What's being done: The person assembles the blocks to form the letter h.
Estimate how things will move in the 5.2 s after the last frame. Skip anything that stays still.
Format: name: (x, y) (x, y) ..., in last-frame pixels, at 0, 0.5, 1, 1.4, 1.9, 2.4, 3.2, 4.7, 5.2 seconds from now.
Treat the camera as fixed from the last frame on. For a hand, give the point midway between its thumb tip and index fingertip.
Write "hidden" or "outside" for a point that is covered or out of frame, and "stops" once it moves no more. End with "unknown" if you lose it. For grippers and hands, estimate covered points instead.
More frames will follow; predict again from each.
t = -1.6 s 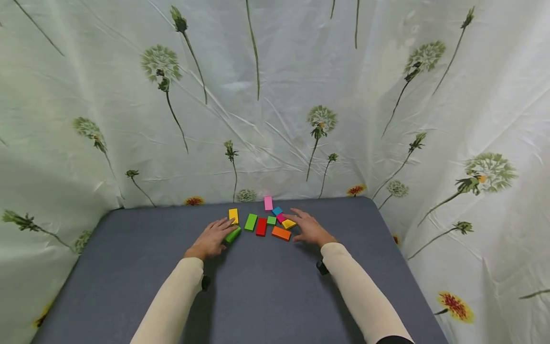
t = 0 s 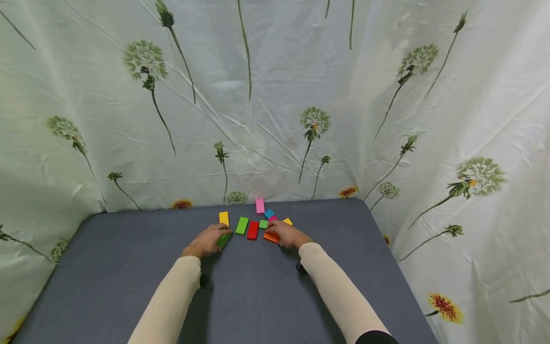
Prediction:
green rectangular block: (223, 240) (224, 239) (222, 242) (217, 255) (216, 286) (221, 291) stops
left hand: (222, 243) (223, 243) (223, 245) (218, 259) (218, 288) (223, 295) (222, 300) (217, 297) (216, 296)

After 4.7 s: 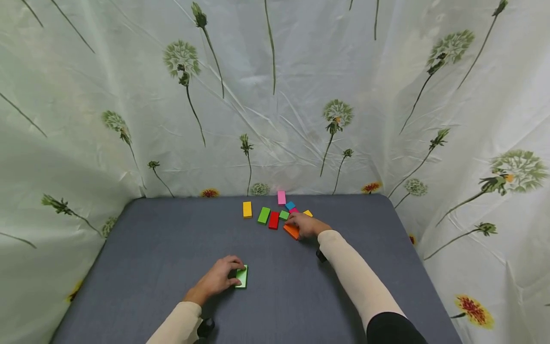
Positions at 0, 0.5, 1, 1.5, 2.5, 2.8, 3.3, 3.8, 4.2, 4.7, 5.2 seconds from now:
orange rectangular block: (291, 231) (291, 234) (289, 234) (268, 240) (246, 251) stops
right hand: (288, 234) (288, 236) (286, 235) (265, 242) (241, 253) (240, 254) (239, 253) (239, 255) (239, 254) (254, 239) (270, 222)

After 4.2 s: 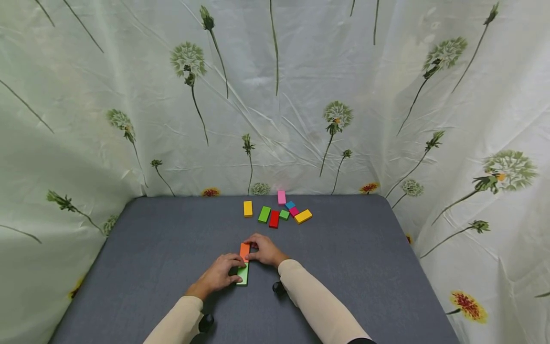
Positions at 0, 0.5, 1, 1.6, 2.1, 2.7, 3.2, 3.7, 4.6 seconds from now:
red rectangular block: (273, 219) (273, 219) (273, 219) (273, 219) (273, 220) (264, 227) (252, 230) (246, 231) (245, 234)
right hand: (240, 252) (255, 237) (271, 221) (272, 221) (271, 222) (262, 229) (251, 232) (243, 233) (243, 234)

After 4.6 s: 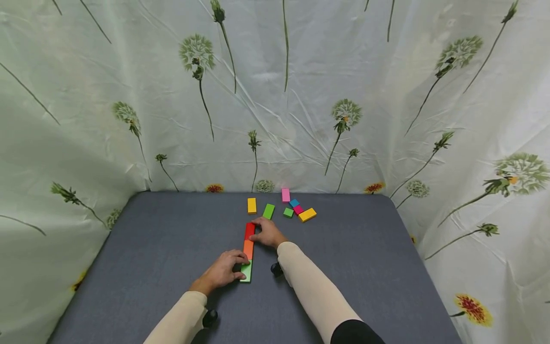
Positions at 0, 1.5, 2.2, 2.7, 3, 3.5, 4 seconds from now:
right hand: (247, 231) (252, 221) (247, 207) (246, 209) (244, 213) (247, 215) (247, 216)

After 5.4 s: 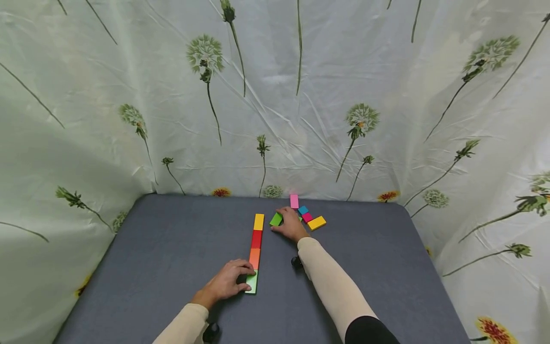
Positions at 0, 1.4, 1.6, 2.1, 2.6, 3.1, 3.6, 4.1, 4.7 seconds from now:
green rectangular block: (276, 220) (290, 260) (291, 267) (291, 277) (296, 283) stops
right hand: (271, 220) (283, 261) (283, 269) (284, 279) (289, 284) (289, 285) (293, 276) (311, 235) (314, 223)

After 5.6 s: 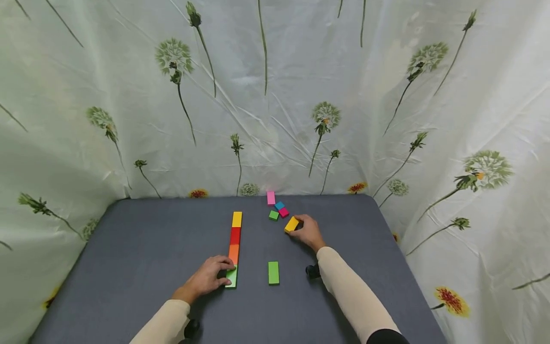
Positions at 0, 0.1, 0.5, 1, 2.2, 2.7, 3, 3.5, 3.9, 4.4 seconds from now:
yellow rectangular block: (291, 225) (290, 228) (279, 239) (273, 250) (272, 254) stops
right hand: (290, 227) (288, 229) (276, 241) (269, 252) (268, 256) unknown

